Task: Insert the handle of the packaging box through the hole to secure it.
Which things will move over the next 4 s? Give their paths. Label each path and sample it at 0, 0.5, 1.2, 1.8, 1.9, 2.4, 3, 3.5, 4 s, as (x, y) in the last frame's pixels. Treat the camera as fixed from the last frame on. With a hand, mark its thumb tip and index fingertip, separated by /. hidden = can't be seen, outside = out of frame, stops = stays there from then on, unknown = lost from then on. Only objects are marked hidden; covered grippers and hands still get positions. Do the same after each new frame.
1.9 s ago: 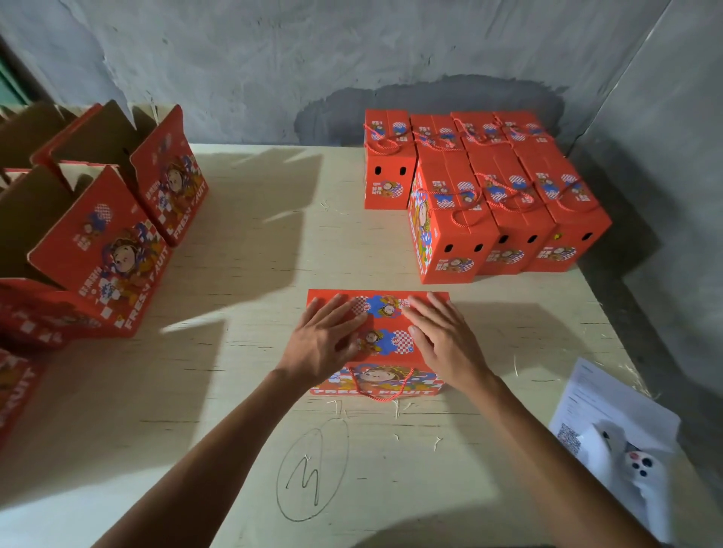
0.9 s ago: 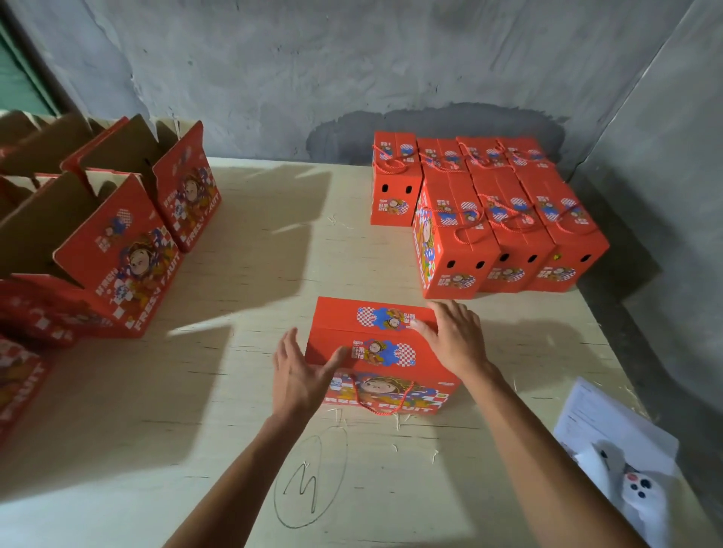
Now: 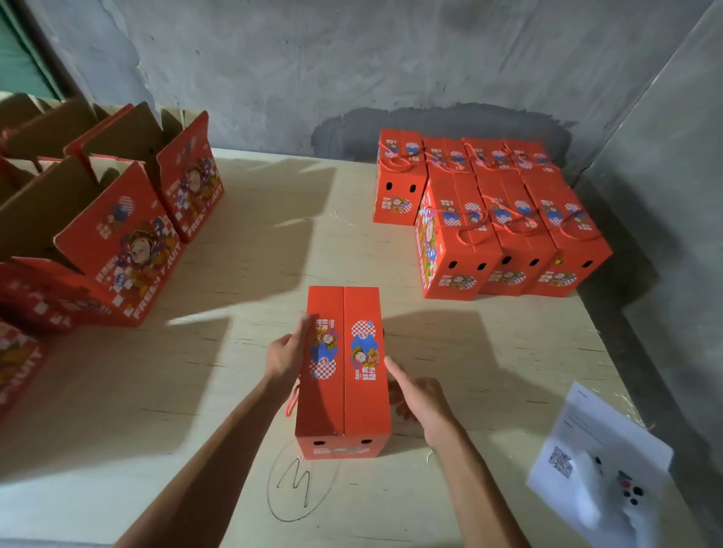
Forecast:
red fruit gift box with rope handles: (343, 373) (345, 374) (344, 374) (347, 380) (346, 380) (355, 364) (375, 260) (393, 229) (406, 227)
left hand: (311, 316)/(316, 343) (312, 320)/(317, 335) (305, 330)/(298, 359) (339, 294)/(335, 316) (336, 287)/(330, 311) (338, 245)/(345, 268) (399, 285)/(351, 219) (394, 246)/(364, 197) (400, 244)/(384, 202)
right hand: (387, 358)/(391, 396) (370, 332)/(366, 340) (331, 337)/(327, 351) (340, 306)/(328, 329) (341, 299)/(331, 326) (349, 245)/(348, 269) (387, 143)/(370, 160) (403, 138)/(391, 153) (418, 159)/(414, 166)

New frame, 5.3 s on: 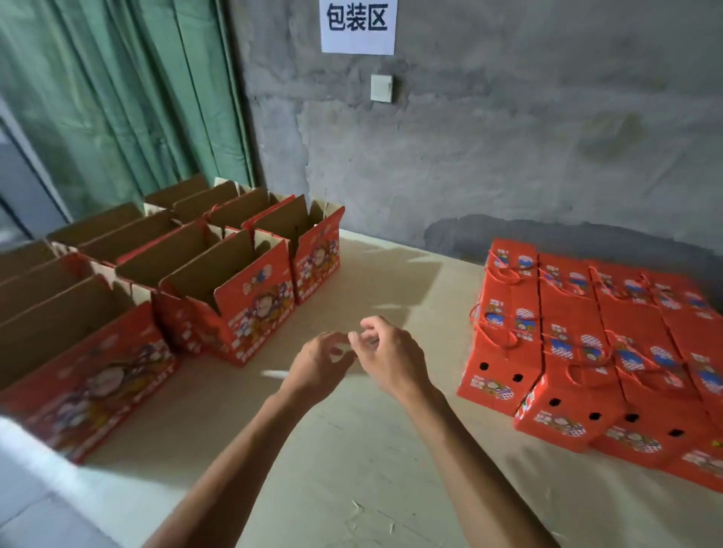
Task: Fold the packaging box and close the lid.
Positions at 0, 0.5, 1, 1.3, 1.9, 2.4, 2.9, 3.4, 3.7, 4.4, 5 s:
red fruit gift box with rope handles: (228, 297) (228, 297) (239, 296) (244, 299) (239, 326) (264, 365) (375, 412) (410, 438) stops
left hand: (356, 353)/(353, 345) (242, 320)/(247, 317) (230, 286)/(218, 265) (246, 278)/(242, 279) (236, 301)/(234, 313) (263, 353)/(260, 368) (343, 411)/(357, 414) (352, 369)/(362, 371) (320, 336)/(346, 345) (356, 400)/(372, 386) (363, 411)/(364, 410)
right hand: (353, 331)/(362, 323) (234, 311)/(248, 306) (223, 291)/(233, 288) (244, 293)/(253, 292) (278, 291)/(285, 290) (307, 313)/(319, 309) (423, 362)/(442, 360) (491, 430)/(485, 441) (480, 413)/(473, 441) (464, 454)/(473, 435) (455, 453)/(452, 452)

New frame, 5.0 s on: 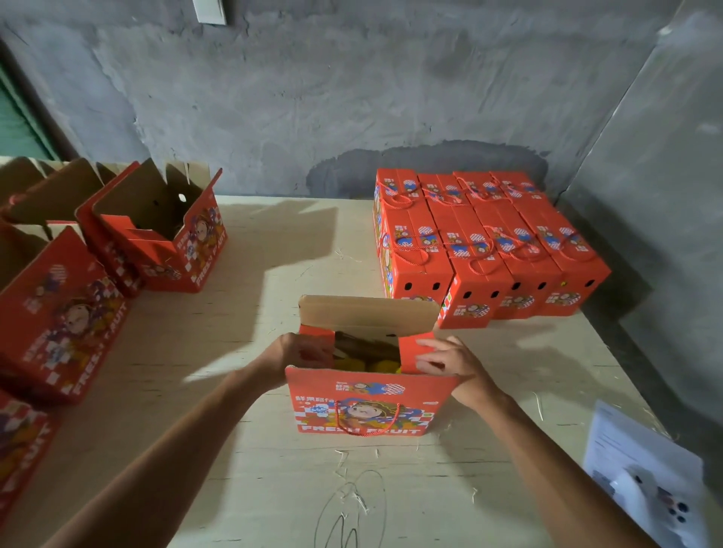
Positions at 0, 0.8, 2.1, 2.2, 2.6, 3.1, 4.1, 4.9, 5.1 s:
left hand: (327, 365)/(327, 363) (290, 357)/(311, 357) (341, 357)/(331, 344) (346, 359)/(335, 346) (334, 355)/(329, 359) (334, 358)/(336, 356) (329, 340)/(313, 332) (326, 344)/(314, 349) (327, 344)/(314, 349)
right hand: (418, 363)/(414, 364) (450, 381)/(430, 359) (403, 358)/(414, 348) (400, 360)/(412, 350) (404, 353)/(415, 364) (406, 350)/(414, 361) (417, 347)/(433, 334) (418, 348)/(421, 349) (424, 348)/(422, 353)

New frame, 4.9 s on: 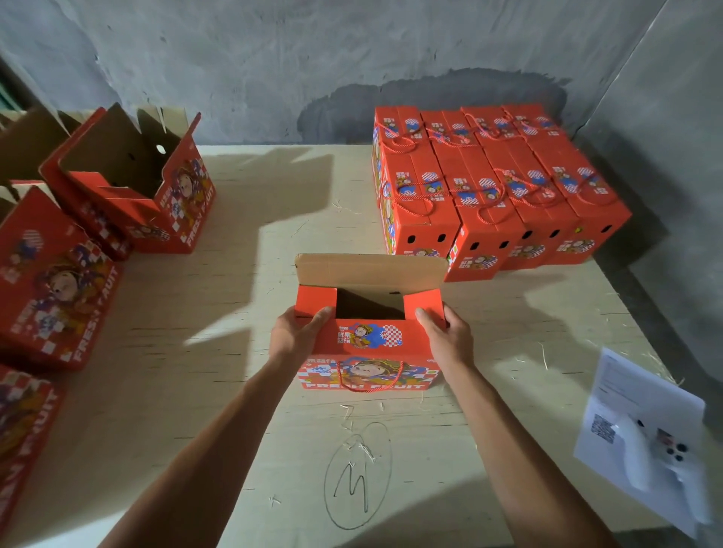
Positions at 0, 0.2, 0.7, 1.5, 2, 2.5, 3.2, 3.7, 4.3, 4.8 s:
red fruit gift box with rope handles: (368, 329) (369, 329) (367, 331) (356, 339) (362, 330) (336, 344) (316, 345) (306, 367) (307, 367) (316, 358)
left hand: (326, 306)/(314, 310) (327, 305)/(314, 310) (320, 308)/(312, 316) (343, 338)/(296, 338) (336, 324)/(331, 312) (337, 296)/(348, 237) (350, 335)/(354, 308) (316, 360)/(331, 340) (295, 359)/(273, 314) (219, 297)/(240, 301)
right hand: (424, 307)/(427, 307) (430, 306)/(427, 311) (434, 308)/(427, 319) (420, 312)/(438, 327) (414, 315)/(435, 342) (360, 364)/(365, 373) (372, 305)/(359, 300) (339, 353)/(343, 349) (322, 355)/(363, 334) (324, 306)/(352, 315)

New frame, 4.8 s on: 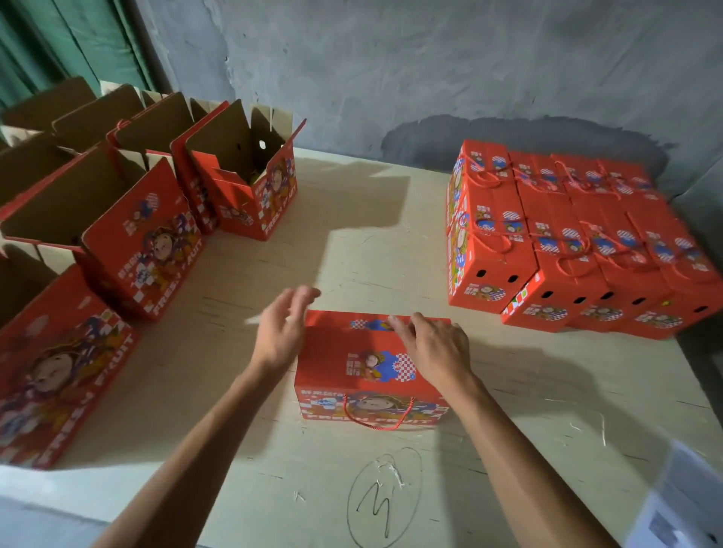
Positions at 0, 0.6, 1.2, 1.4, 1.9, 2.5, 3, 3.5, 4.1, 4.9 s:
red fruit gift box with rope handles: (374, 367) (377, 368) (377, 368) (376, 368) (376, 366) (374, 367) (374, 367) (375, 366) (377, 366) (354, 355)
left hand: (305, 287)/(318, 295) (378, 399)/(361, 331) (375, 398)/(362, 342) (376, 397)/(362, 341) (375, 396)/(363, 341) (350, 344)/(341, 350) (342, 343)/(326, 327) (332, 343)/(324, 329) (330, 343)/(322, 328) (354, 347)/(338, 348)
right hand: (394, 319)/(415, 334) (403, 362)/(415, 338) (408, 349)/(415, 351) (409, 345)/(416, 351) (407, 342)/(416, 349) (406, 344)/(415, 350) (407, 343)/(446, 323) (424, 342)/(441, 332) (446, 349)/(439, 344) (411, 356)/(421, 363)

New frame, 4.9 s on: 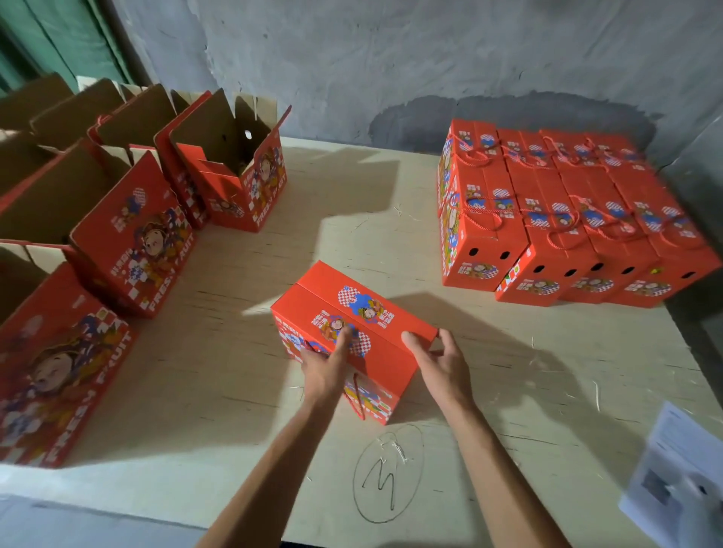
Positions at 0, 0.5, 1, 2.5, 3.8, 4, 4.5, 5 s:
red fruit gift box with rope handles: (352, 337) (351, 334) (383, 307) (390, 292) (435, 147) (433, 140) (430, 136) (406, 119)
left hand: (352, 328)/(336, 331) (359, 341)/(347, 340) (367, 289)/(364, 281) (392, 313)/(367, 277) (430, 186)/(423, 162) (429, 172)/(423, 155) (417, 150)/(416, 152) (314, 125)/(312, 114)
right hand: (408, 334)/(418, 341) (423, 324)/(428, 345) (408, 321)/(423, 342) (404, 202)/(399, 185) (444, 108)/(437, 107) (445, 100)/(441, 98) (439, 112)/(432, 114) (316, 102)/(317, 109)

